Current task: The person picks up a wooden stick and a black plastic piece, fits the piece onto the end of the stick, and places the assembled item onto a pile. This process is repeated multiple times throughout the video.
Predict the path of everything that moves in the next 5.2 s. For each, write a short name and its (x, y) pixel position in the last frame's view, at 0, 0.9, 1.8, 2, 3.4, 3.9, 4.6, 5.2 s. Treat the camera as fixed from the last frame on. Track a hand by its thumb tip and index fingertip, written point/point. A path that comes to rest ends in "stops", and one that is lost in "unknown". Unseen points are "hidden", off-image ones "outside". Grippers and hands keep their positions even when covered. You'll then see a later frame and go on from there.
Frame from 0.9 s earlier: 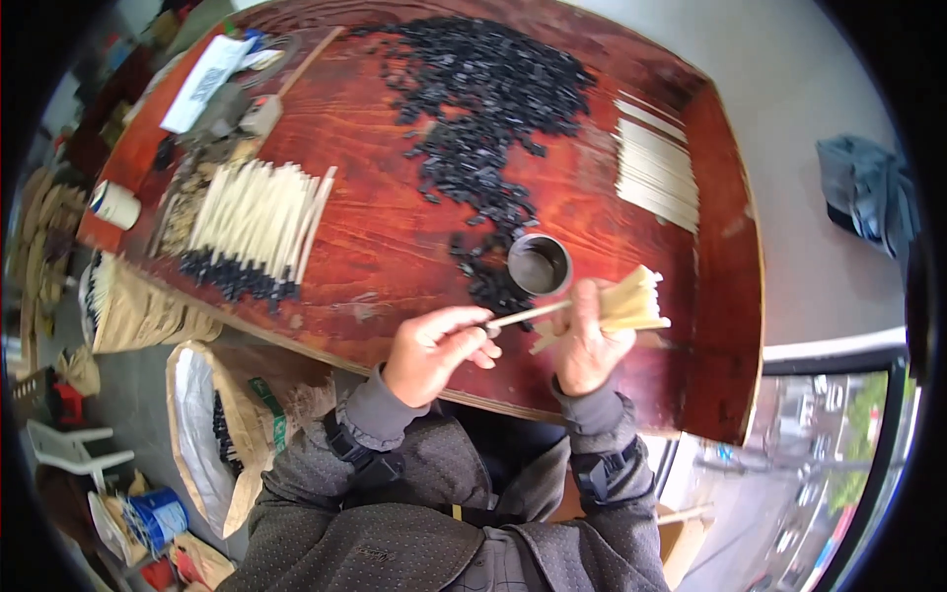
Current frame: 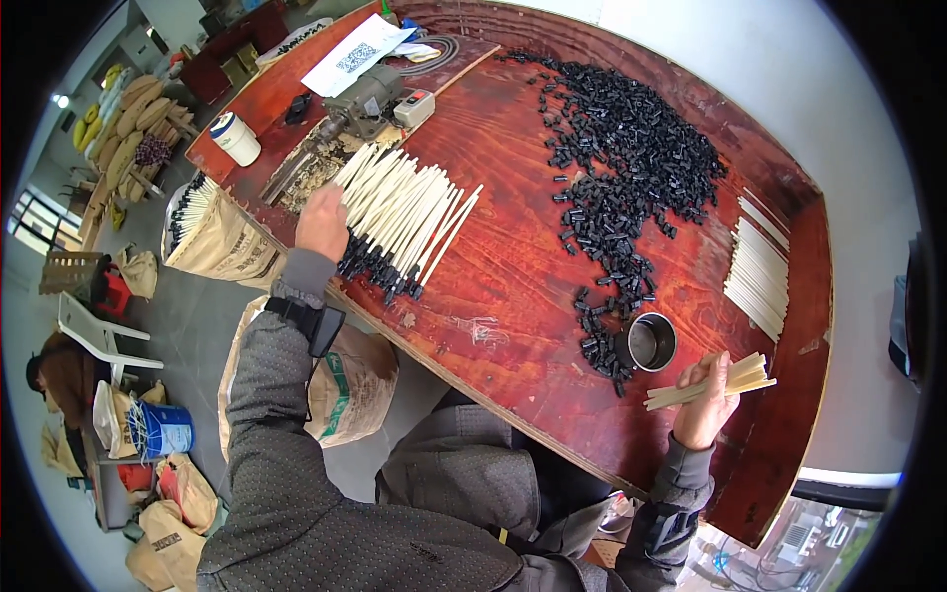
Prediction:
bundle of wooden sticks: (719, 383) (715, 386) (750, 411) (743, 385) (723, 383) (720, 387) (711, 396) (717, 351)
wooden stick: hidden (685, 377) (721, 383) (715, 367) (641, 321) (345, 182) hidden hidden
wooden stick: hidden hidden hidden hidden hidden hidden (687, 383) (702, 346)
black plastic cap: hidden hidden (597, 399) hidden (560, 341) hidden hidden hidden
left hand: (337, 204)/(339, 190) (325, 219)/(333, 207) (590, 401)/(596, 396) (585, 402)/(590, 396) (551, 342)/(551, 333) (317, 218)/(313, 209) (583, 363)/(592, 349) (570, 355)/(578, 347)
right hand: (728, 354)/(707, 367) (719, 362)/(705, 368) (749, 372)/(734, 373) (740, 351)/(728, 353) (711, 357)/(702, 363) (728, 356)/(707, 370) (708, 370)/(699, 375) (709, 333)/(707, 337)

